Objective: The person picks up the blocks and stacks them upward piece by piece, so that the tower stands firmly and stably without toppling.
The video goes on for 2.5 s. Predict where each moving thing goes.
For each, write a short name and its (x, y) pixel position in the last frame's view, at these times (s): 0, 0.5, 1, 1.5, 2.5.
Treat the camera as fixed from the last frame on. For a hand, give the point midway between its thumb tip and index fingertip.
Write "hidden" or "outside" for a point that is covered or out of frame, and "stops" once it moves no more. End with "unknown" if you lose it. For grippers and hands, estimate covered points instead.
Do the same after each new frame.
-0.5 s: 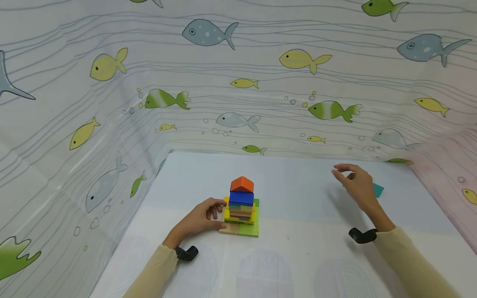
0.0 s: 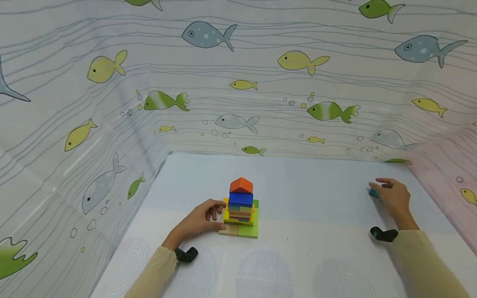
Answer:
teal triangular block: (374, 192) (373, 190) (356, 180) (320, 176) (252, 194)
right hand: (372, 182) (375, 187) (359, 179) (321, 174) (251, 196)

